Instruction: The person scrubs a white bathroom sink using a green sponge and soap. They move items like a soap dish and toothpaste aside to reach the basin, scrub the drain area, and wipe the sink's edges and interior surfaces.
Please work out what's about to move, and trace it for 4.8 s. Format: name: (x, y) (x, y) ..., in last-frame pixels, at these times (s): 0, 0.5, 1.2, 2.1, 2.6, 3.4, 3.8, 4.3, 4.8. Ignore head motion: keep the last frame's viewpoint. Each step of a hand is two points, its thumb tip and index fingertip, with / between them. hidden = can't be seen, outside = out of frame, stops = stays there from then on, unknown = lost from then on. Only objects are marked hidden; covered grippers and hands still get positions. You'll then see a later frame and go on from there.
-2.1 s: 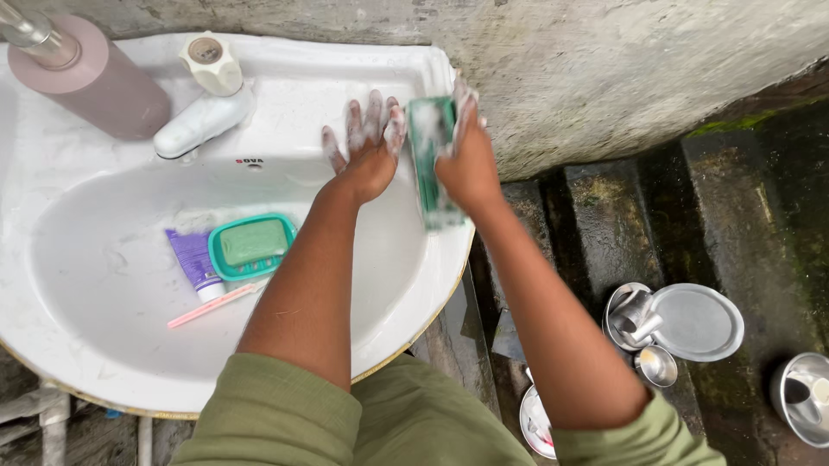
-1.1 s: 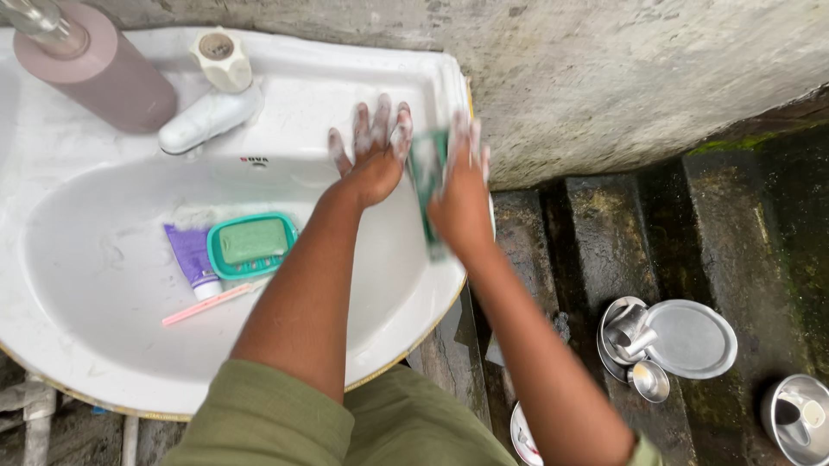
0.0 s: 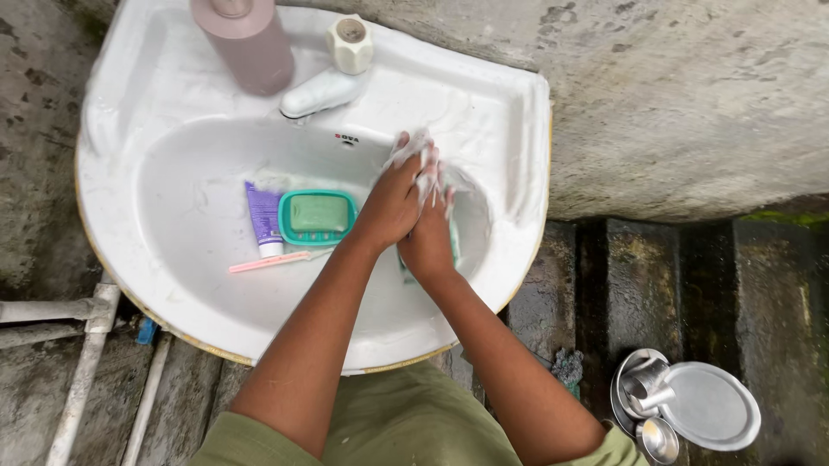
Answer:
green scrubbing sponge: (430, 239) (363, 228) (317, 136) (329, 152) (329, 152) (329, 152) (329, 152) (329, 152) (323, 181)
teal soap dish with green soap: (317, 216) (314, 212) (278, 125) (181, 44) (190, 25) stops
purple toothpaste tube: (266, 217) (266, 217) (266, 217) (266, 217) (266, 217) (404, 79) (438, 55) (430, 66) (430, 66)
pink toothbrush: (278, 260) (278, 260) (278, 260) (308, 239) (311, 188) (459, 67) (455, 55) (431, 68) (431, 68)
left hand: (423, 178)/(431, 139) (332, 247)/(346, 192) (297, 168)/(279, 96) (248, 63)/(182, 6) (250, 140)/(231, 119) (419, 117)/(400, 68) (420, 106)/(423, 54) (360, 156)/(361, 138) (326, 196)/(333, 184)
right hand: (396, 218)/(412, 171) (375, 241)/(364, 191) (334, 177)/(313, 127) (341, 247)/(321, 220) (348, 213)/(341, 205) (463, 101)/(464, 93) (432, 105)/(460, 71) (393, 166)/(383, 110) (407, 245)/(404, 209)

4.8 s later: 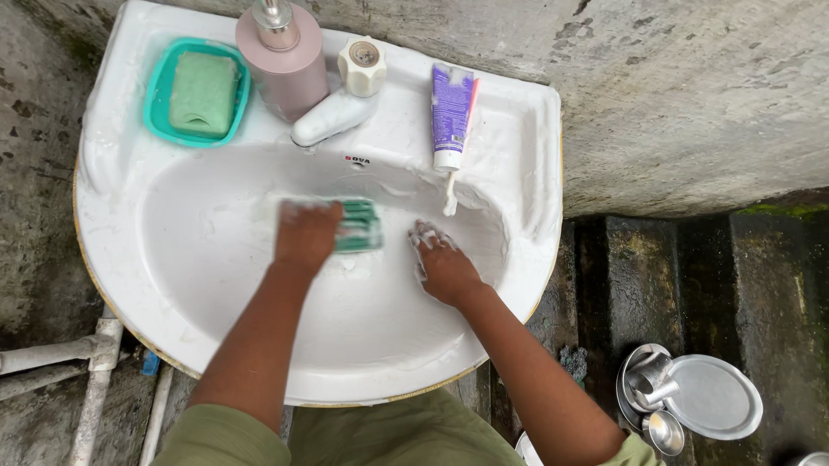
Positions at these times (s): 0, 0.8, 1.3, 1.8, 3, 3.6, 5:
green scrubbing sponge: (337, 227) (296, 231) (292, 247) (262, 250) (368, 277) (378, 294) (386, 312)
left hand: (334, 225)/(340, 212) (321, 228)/(303, 228) (315, 244)/(307, 239) (306, 250)/(288, 239) (370, 274)/(363, 262) (375, 286)/(379, 269) (387, 310)/(388, 295)
right hand: (420, 271)/(414, 233) (393, 270)/(407, 231) (391, 280)/(393, 243) (386, 281)/(392, 242) (406, 305)/(423, 274) (420, 308)/(436, 284) (449, 320)/(464, 259)

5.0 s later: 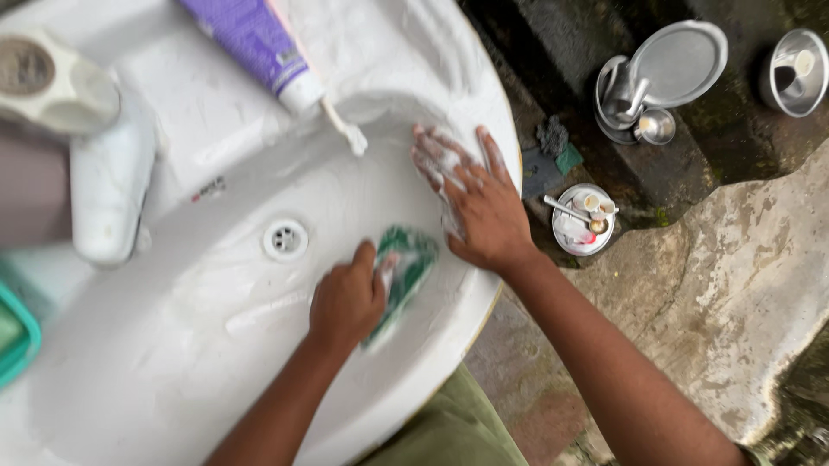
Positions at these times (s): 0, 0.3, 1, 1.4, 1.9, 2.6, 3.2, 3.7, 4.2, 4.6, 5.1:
green scrubbing sponge: (398, 278) (423, 214) (408, 227) (392, 262) (398, 249) (425, 256) (387, 238) (374, 211) (394, 204) (400, 214) (418, 241)
left hand: (385, 255)/(373, 241) (411, 213)/(399, 187) (389, 221)/(377, 205) (379, 254)/(367, 235) (390, 236)/(371, 214) (414, 243)/(401, 224) (385, 220)/(370, 221) (379, 203)/(365, 198) (400, 203)/(391, 202) (397, 207)/(388, 208) (420, 230)/(413, 229)
right hand: (450, 217)/(417, 148) (438, 193)/(427, 130) (440, 186)/(452, 120) (450, 175)/(461, 107) (447, 178)/(458, 113) (451, 175)/(456, 115) (454, 171)/(460, 112) (451, 176)/(456, 115) (449, 172)/(456, 112) (453, 173)/(457, 111) (455, 166)/(460, 110)

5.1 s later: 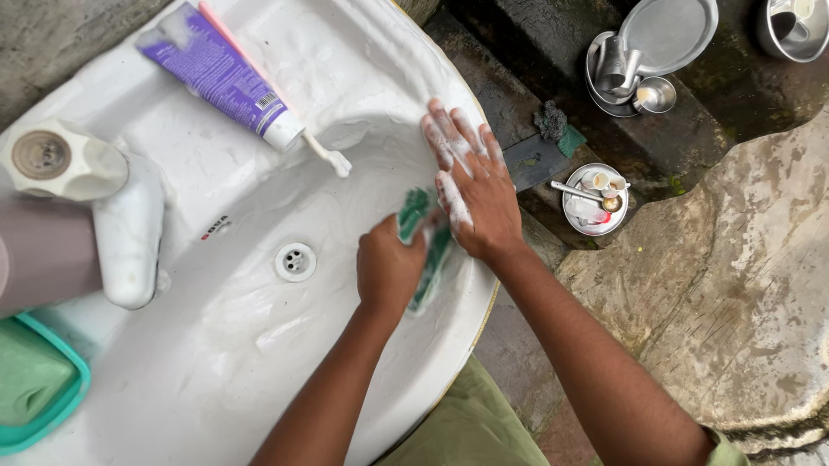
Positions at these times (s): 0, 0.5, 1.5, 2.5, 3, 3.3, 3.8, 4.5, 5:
green scrubbing sponge: (424, 246) (433, 274) (420, 264) (364, 171) (344, 196) (366, 236) (383, 171) (354, 168) (225, 275)
left hand: (424, 235)/(417, 235) (444, 258)/(424, 265) (418, 251)/(405, 249) (396, 174)/(375, 160) (361, 208)/(350, 182) (377, 227)/(378, 219) (415, 170)/(395, 176) (388, 185)/(370, 172) (284, 267)/(262, 273)
right hand: (440, 170)/(435, 116) (449, 164)/(460, 104) (438, 169)/(459, 99) (439, 151)/(456, 94) (442, 153)/(457, 95) (443, 152)/(459, 94) (444, 157)/(460, 97) (440, 160)/(463, 97) (436, 159)/(455, 96)

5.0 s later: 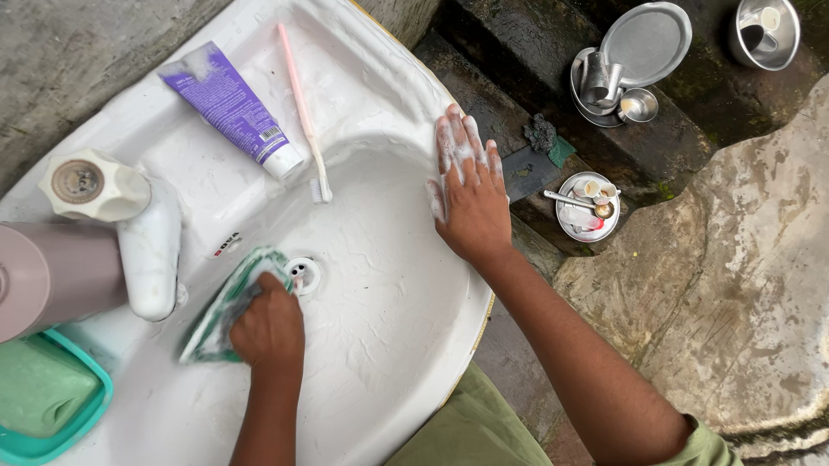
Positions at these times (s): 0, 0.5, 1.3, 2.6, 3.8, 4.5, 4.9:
green scrubbing sponge: (236, 304) (297, 228) (251, 251) (284, 228) (285, 223) (302, 215) (258, 258)
left hand: (291, 293)/(271, 300) (360, 213)/(329, 228) (324, 241)/(286, 249) (354, 224)/(322, 236) (352, 220)/(323, 229) (362, 213)/(335, 221) (328, 245)/(300, 257)
right hand: (429, 181)/(443, 122) (430, 183)/(446, 126) (418, 231)/(381, 185) (380, 280)/(370, 238) (382, 284)/(363, 245) (381, 294)/(365, 257) (383, 288)/(358, 247)

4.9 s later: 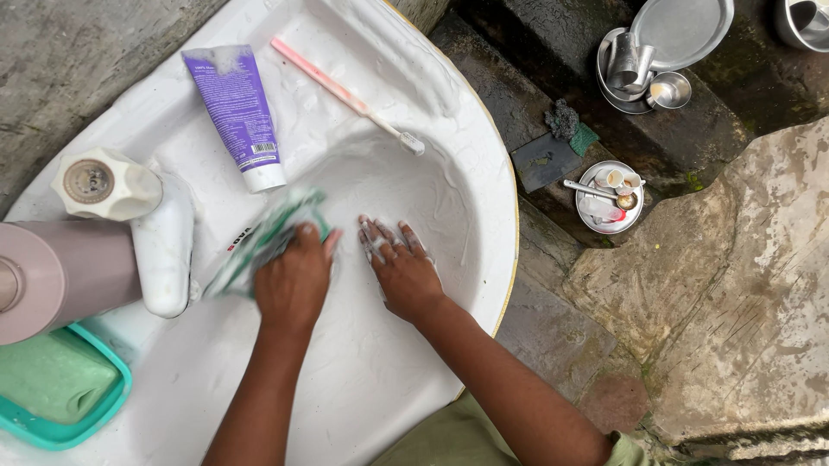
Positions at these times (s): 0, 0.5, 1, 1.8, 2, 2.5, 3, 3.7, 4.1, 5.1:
green scrubbing sponge: (268, 246) (283, 228) (247, 276) (323, 235) (357, 228) (373, 251) (383, 263) (326, 268) (331, 311) (330, 245)
left hand: (337, 234)/(309, 245) (350, 218)/(322, 230) (310, 269)/(285, 278) (336, 225)/(337, 222) (360, 217)/(358, 237) (376, 230)/(365, 260) (379, 235)/(373, 266) (343, 242)/(338, 274) (343, 284)/(330, 324) (343, 222)/(338, 257)
right hand: (390, 277)/(366, 235) (388, 275)/(365, 234) (383, 278)/(360, 237) (438, 239)/(426, 214) (437, 239)/(428, 219) (438, 236)/(430, 215) (439, 235)/(433, 222) (437, 235)/(434, 229) (438, 233)/(432, 224) (437, 234)/(429, 223)

